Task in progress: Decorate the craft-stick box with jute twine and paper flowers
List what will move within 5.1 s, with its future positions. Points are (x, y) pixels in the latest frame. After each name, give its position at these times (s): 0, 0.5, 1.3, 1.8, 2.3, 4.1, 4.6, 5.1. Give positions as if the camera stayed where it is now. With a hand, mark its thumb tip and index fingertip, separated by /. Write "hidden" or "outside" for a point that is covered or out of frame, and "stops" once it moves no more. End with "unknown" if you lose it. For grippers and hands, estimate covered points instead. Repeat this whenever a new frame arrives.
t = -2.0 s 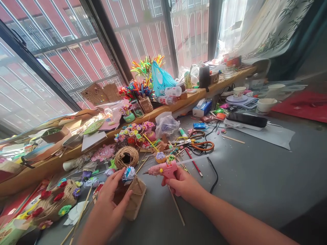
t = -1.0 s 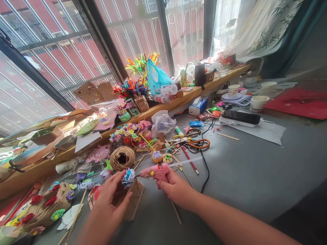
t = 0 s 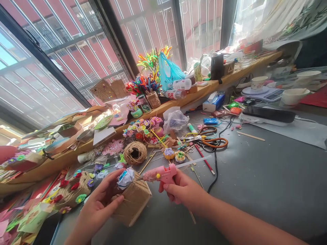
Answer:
twine-covered craft-stick box with blue paper flower: (130, 198) (131, 198) (133, 199) (137, 198) (143, 193) (150, 188) (146, 195) (149, 198)
pink hot glue gun: (163, 176) (161, 174) (163, 176) (177, 165) (197, 149) (206, 146) (184, 185) (178, 194)
left hand: (122, 191)/(122, 172) (123, 192)/(124, 173) (125, 192)/(126, 174) (133, 192)/(137, 172) (141, 188)/(143, 170) (146, 209)/(128, 178) (144, 211)/(135, 179) (148, 214)/(137, 182)
right hand: (162, 189)/(160, 180) (157, 186)/(157, 179) (160, 190)/(159, 182) (174, 175)/(173, 170) (196, 154)/(197, 154) (202, 150)/(201, 149) (191, 194)/(177, 188) (191, 205)/(177, 199)

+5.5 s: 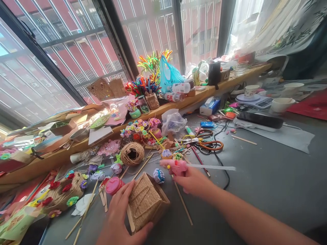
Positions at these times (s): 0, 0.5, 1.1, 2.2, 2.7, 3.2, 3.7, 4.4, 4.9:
twine-covered craft-stick box with blue paper flower: (147, 201) (147, 200) (152, 190) (136, 191) (138, 190) stops
pink hot glue gun: (176, 167) (174, 161) (181, 160) (177, 162) (172, 173) (168, 176) stops
left hand: (143, 216)/(133, 184) (142, 214)/(130, 184) (150, 208)/(136, 181) (134, 191)/(127, 183) (142, 184)/(134, 175) stops
right hand: (173, 180)/(168, 174) (167, 172)/(161, 160) (171, 163)/(171, 164) (169, 170)/(170, 173) (170, 186)/(161, 181) (168, 191)/(152, 175) (161, 184)/(151, 176) stops

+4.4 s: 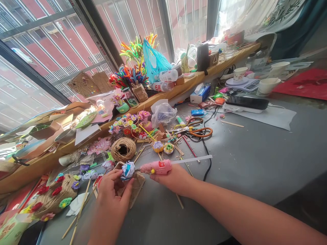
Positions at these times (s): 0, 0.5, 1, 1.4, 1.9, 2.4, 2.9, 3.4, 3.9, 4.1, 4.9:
twine-covered craft-stick box with blue paper flower: (128, 184) (128, 184) (128, 185) (128, 184) (128, 185) (126, 209) (126, 213) (125, 190) (126, 187) (126, 187) (131, 196)
pink hot glue gun: (159, 167) (159, 167) (158, 167) (158, 167) (164, 160) (165, 164) (164, 170) (167, 164) (165, 161) (164, 161) (162, 174)
left hand: (131, 180)/(123, 172) (131, 180)/(122, 171) (132, 180)/(123, 172) (132, 180)/(124, 171) (132, 181)/(123, 172) (117, 184)/(112, 177) (120, 196)/(113, 183) (116, 196)/(112, 184) unknown
right hand: (149, 176)/(141, 169) (148, 177)/(140, 169) (148, 177)/(140, 168) (148, 177)/(140, 169) (156, 168)/(151, 164) (153, 174)/(146, 166) (153, 184)/(145, 176) (155, 176)/(147, 168) (156, 170)/(150, 164) (156, 171)/(151, 169) (152, 189)/(144, 180)

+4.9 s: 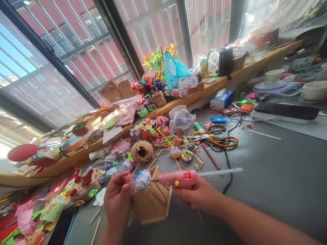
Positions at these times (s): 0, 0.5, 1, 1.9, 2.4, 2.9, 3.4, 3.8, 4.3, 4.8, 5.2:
twine-covered craft-stick box with blue paper flower: (151, 195) (152, 194) (152, 193) (153, 194) (153, 195) (152, 194) (150, 185) (150, 187) (147, 186) (156, 187) (158, 186)
pink hot glue gun: (181, 179) (181, 180) (181, 181) (181, 182) (182, 181) (185, 174) (210, 152) (207, 151) (202, 151) (202, 154) (201, 155)
left hand: (127, 184)/(127, 174) (133, 183)/(133, 177) (135, 184)/(134, 177) (134, 184)/(135, 179) (135, 185)/(135, 180) (135, 183)/(134, 177) (149, 189)/(149, 181) (135, 193)/(137, 182) (152, 201)/(151, 199) (140, 205)/(148, 195) (153, 199)/(145, 188)
right hand: (172, 193)/(163, 182) (170, 193)/(160, 181) (171, 193)/(160, 182) (171, 194)/(160, 184) (171, 192)/(161, 186) (172, 184)/(165, 174) (196, 150)/(197, 158) (195, 149)/(196, 155) (193, 151)/(195, 155) (191, 152)/(193, 156) (190, 154)/(193, 156)

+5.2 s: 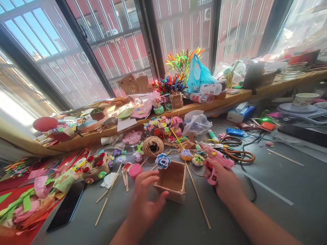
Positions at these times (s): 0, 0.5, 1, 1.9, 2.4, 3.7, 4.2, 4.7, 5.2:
twine-covered craft-stick box with blue paper flower: (171, 180) (173, 183) (172, 169) (171, 174) (174, 174) (173, 170) (173, 170) (173, 170) (169, 171)
pink hot glue gun: (217, 161) (227, 159) (222, 162) (214, 167) (209, 173) (232, 159) (234, 158) (230, 158) (225, 165)
left hand: (165, 191)/(159, 179) (167, 210)/(166, 166) (172, 194)/(159, 162) (165, 198)/(164, 165) (168, 200)/(163, 164) (171, 161)/(173, 165) (144, 151)/(138, 158) (115, 171)/(112, 179) (170, 193)/(163, 159)
right hand: (205, 157)/(207, 161) (213, 156)/(215, 158) (209, 160)/(211, 159) (202, 167)/(202, 172) (197, 174)/(199, 183) (220, 157)/(219, 162) (221, 157)/(219, 164) (220, 159)/(217, 163) (213, 165)/(213, 171)

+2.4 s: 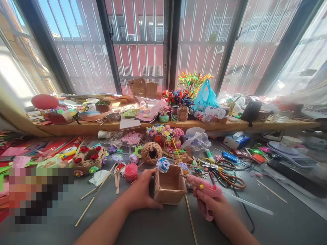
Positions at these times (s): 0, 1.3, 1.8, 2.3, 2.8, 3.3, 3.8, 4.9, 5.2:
twine-covered craft-stick box with blue paper flower: (170, 184) (174, 179) (174, 179) (174, 179) (168, 180) (171, 186) (171, 189) (176, 187) (176, 187)
pink hot glue gun: (206, 191) (235, 182) (243, 182) (235, 181) (229, 186) (224, 189) (206, 183) stops
left hand: (160, 211)/(159, 172) (170, 170)/(172, 175) (155, 154)/(145, 159) (119, 168)/(110, 175) (163, 204)/(160, 167) (165, 212)/(164, 173) (164, 214)/(167, 175) (167, 172)/(168, 158) (167, 171)/(167, 159)
right hand: (195, 189)/(194, 198) (220, 177)/(217, 181) (222, 177)/(218, 183) (219, 178)/(215, 182) (213, 183)/(210, 189) (208, 186)/(204, 190) (192, 190)/(187, 181) (195, 185)/(190, 177) (192, 186)/(187, 177)

